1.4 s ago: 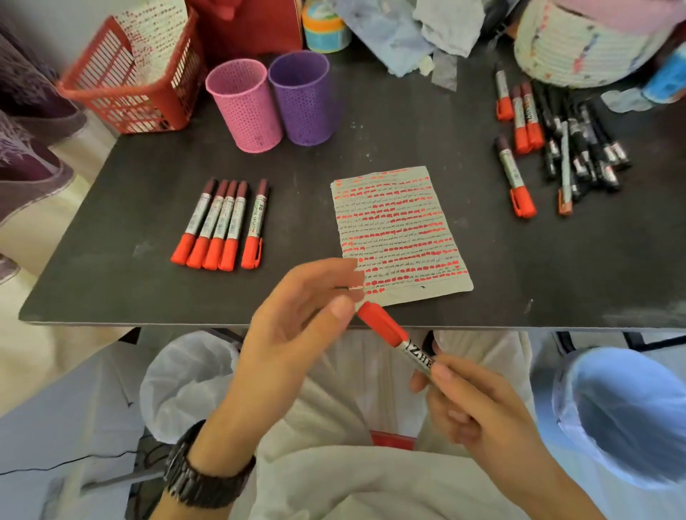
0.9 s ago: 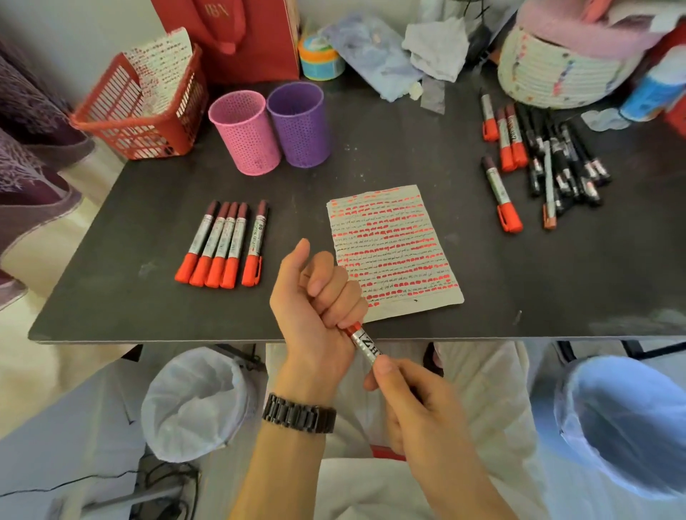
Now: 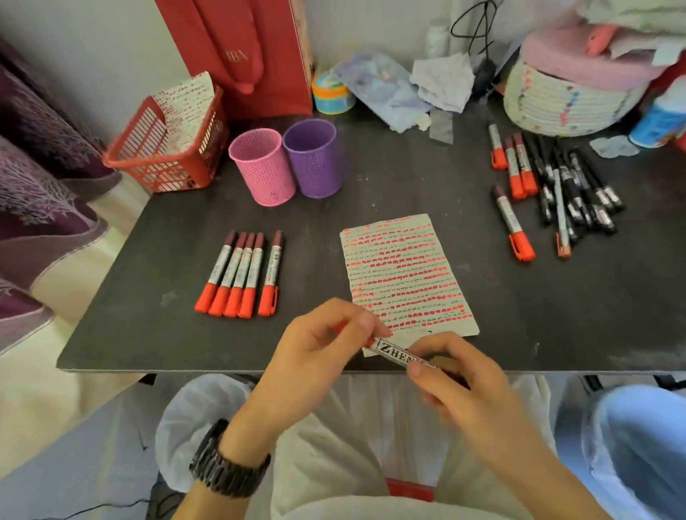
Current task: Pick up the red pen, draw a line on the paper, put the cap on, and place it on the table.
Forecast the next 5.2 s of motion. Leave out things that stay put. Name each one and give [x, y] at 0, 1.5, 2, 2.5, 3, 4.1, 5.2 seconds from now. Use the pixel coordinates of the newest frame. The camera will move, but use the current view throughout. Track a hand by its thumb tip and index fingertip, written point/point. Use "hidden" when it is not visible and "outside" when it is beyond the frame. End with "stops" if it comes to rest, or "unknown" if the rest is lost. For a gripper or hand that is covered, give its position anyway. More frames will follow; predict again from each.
red-capped marker: [394, 353] [206, 267] stops
red-capped marker: [272, 272] [272, 272] [291, 272] [279, 271] [268, 272] stops
red-capped marker: [512, 223] [512, 223] [512, 223] [512, 223] [512, 223] [508, 219] [438, 452]
left hand: [369, 319]/[382, 332] [262, 283]/[255, 270] [277, 278]/[271, 276] [302, 289]/[292, 267] [280, 306]/[282, 286] [365, 294]/[370, 262] [398, 430]/[400, 461]
right hand: [405, 368]/[407, 366] [398, 318]/[415, 297] [402, 316]/[416, 297] [403, 317]/[417, 298] [402, 315]/[416, 300] [494, 234]/[518, 213] [410, 466]/[400, 450]

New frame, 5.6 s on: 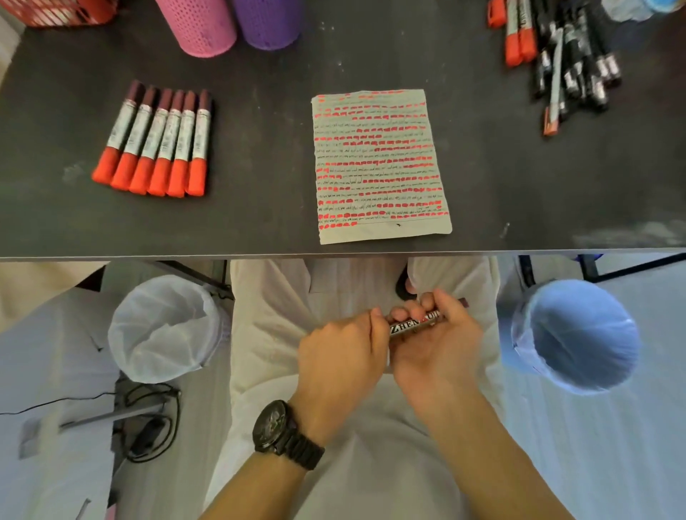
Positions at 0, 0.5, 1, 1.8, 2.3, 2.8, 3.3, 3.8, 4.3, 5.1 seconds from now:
red-capped marker: [407, 326] [415, 347] [494, 202] [423, 177] [417, 182] [416, 179] [419, 180] [439, 175] [477, 197] [472, 316]
paper sheet with red marks: [379, 165] [379, 165] [379, 165] [379, 165] [379, 165] [379, 165] [379, 165] [379, 165] [386, 161] [400, 155]
left hand: [377, 310]/[370, 347] [392, 331]/[387, 388] [344, 251]/[350, 235] [373, 255]/[375, 223] [373, 253]/[374, 221] [374, 253]/[373, 222] [373, 254]/[373, 222] [372, 255]/[372, 221] [376, 261]/[378, 228] [388, 323]/[381, 310]
right hand: [428, 287]/[430, 311] [452, 270]/[479, 317] [565, 161]/[473, 186] [389, 175]/[397, 189] [385, 180]/[392, 198] [385, 177]/[394, 197] [389, 178]/[398, 198] [406, 168]/[415, 192] [458, 154]/[440, 183] [464, 301]/[456, 318]

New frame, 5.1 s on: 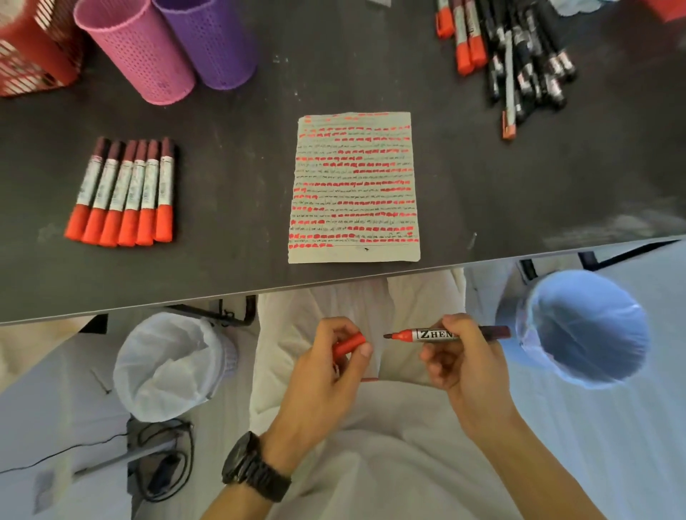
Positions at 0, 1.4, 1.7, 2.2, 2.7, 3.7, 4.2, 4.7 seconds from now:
red-capped marker: [445, 335] [256, 289] [258, 262] [210, 242] [24, 179] [74, 194] [65, 196] [65, 196]
left hand: [369, 346]/[359, 334] [167, 191]/[171, 253] [159, 159]/[162, 234] [182, 269]/[175, 240] outside [39, 224]/[51, 220] [259, 166]/[260, 140] [318, 169]/[316, 138]
right hand: [442, 316]/[434, 336] [269, 289]/[274, 290] [276, 274]/[286, 279] [210, 230]/[202, 217] [193, 249]/[215, 175] [228, 263]/[259, 239] [287, 169]/[281, 162] [455, 70]/[460, 50]

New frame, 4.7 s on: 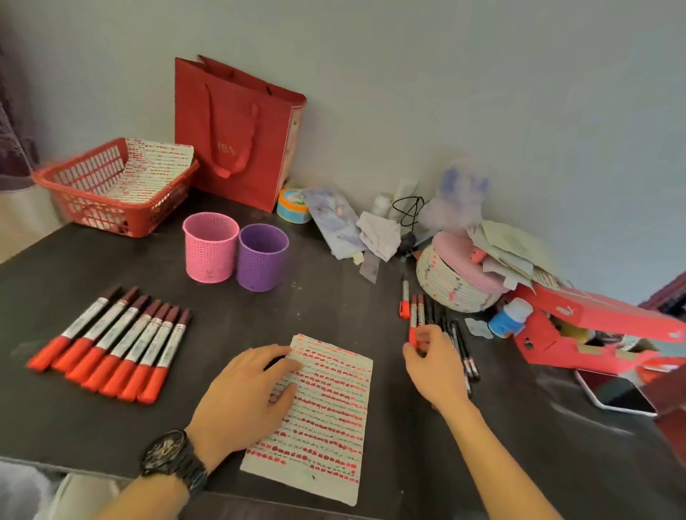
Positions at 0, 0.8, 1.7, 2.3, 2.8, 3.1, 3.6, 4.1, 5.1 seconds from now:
red-capped marker: [405, 296] [388, 311] outside outside [445, 487] [402, 456] [368, 441] [365, 441] [354, 441]
left hand: [296, 383]/[303, 356] [295, 375]/[302, 355] [306, 514]/[315, 510] outside outside [295, 514]/[294, 510] [314, 516]/[317, 467] [312, 510]/[314, 466] [311, 506]/[313, 465]
right hand: [406, 347]/[412, 336] [384, 318]/[394, 327] outside [335, 484]/outside [446, 433]/[462, 494] [442, 421]/[387, 441] [343, 406]/[338, 421] [336, 417]/[345, 443] [327, 422]/[330, 444]

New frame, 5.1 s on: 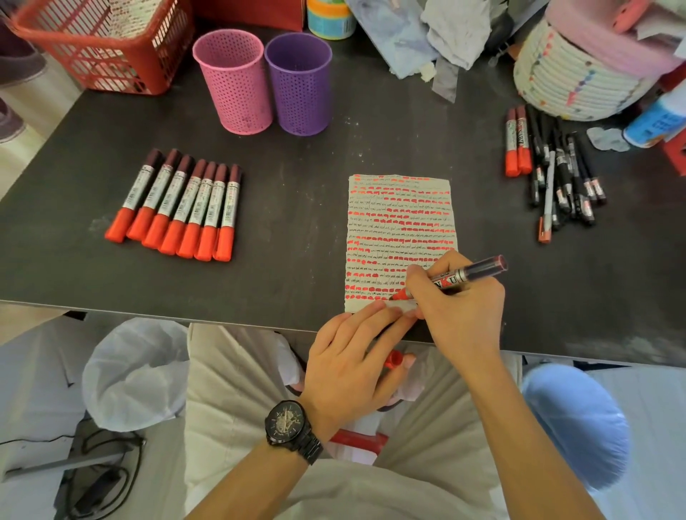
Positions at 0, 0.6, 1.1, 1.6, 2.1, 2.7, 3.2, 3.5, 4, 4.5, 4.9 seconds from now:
red-capped marker: [448, 280] [450, 280] [468, 277] [483, 308] [451, 412] [412, 413] [391, 413] [374, 399] [320, 353] [319, 349] [336, 323]
left hand: [406, 339]/[403, 306] [406, 341]/[403, 304] [407, 343]/[406, 305] [407, 352]/[408, 320] [362, 427]/[345, 411] [371, 420]/[369, 398] [367, 421]/[373, 394] [354, 410]/[351, 338] [266, 252]/[254, 309] [272, 248]/[255, 308] [283, 291]/[298, 294]
right hand: [414, 263]/[421, 284] [415, 264]/[423, 285] [430, 258]/[440, 280] [487, 298]/[462, 284] [450, 392]/[442, 416] [424, 397]/[412, 415] [397, 406]/[396, 410] [394, 394]/[369, 394] [331, 360]/[312, 361] [323, 353]/[314, 352] [334, 323]/[352, 312]

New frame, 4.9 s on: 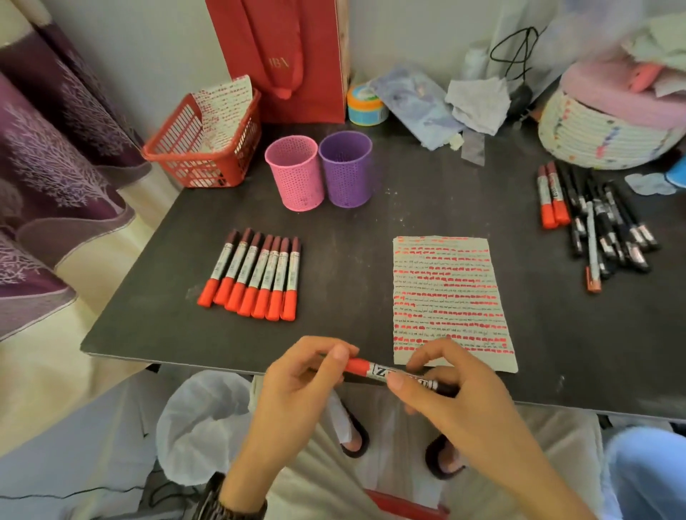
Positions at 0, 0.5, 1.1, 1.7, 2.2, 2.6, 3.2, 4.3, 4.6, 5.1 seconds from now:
red-capped marker: [390, 376] [348, 285] [312, 279] [305, 281] stops
red-capped marker: [544, 196] [544, 196] [544, 196] [544, 196] [544, 196] [544, 196] [533, 197] [485, 336] [469, 439] [486, 469]
left hand: [344, 347]/[355, 350] [310, 317]/[316, 313] [290, 311]/[288, 274] [286, 312]/[286, 275] [293, 311]/[289, 276] [475, 247]/[476, 206] [542, 221]/[517, 206] [416, 333]/[440, 378] [436, 412]/[431, 476] [442, 434]/[436, 498]
right hand: [390, 377]/[405, 366] [324, 298]/[325, 285] [297, 282]/[312, 258] [292, 277]/[305, 262] [460, 288]/[463, 270] [518, 314]/[516, 295] [531, 300]/[520, 293] [496, 333]/[487, 325] [464, 427]/[457, 433] [511, 408]/[520, 470]

